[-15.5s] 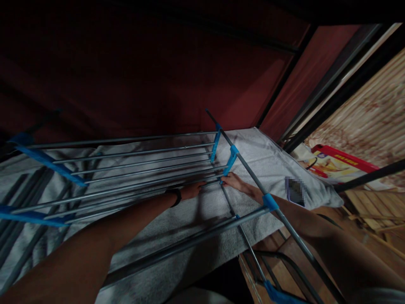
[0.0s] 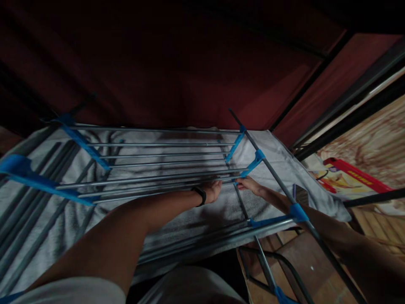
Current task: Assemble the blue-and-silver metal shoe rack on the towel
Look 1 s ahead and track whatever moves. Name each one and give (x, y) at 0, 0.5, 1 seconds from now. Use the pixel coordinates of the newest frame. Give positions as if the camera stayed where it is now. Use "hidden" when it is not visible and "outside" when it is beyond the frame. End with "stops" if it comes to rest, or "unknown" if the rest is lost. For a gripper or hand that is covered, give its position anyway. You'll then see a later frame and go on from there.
silver metal rod: (166, 191) (180, 191) (180, 191)

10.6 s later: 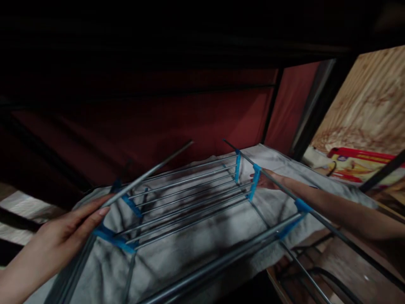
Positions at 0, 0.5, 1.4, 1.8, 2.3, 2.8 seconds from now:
silver metal rod: hidden (152, 212) (160, 216) (160, 217) (163, 212) (163, 210)

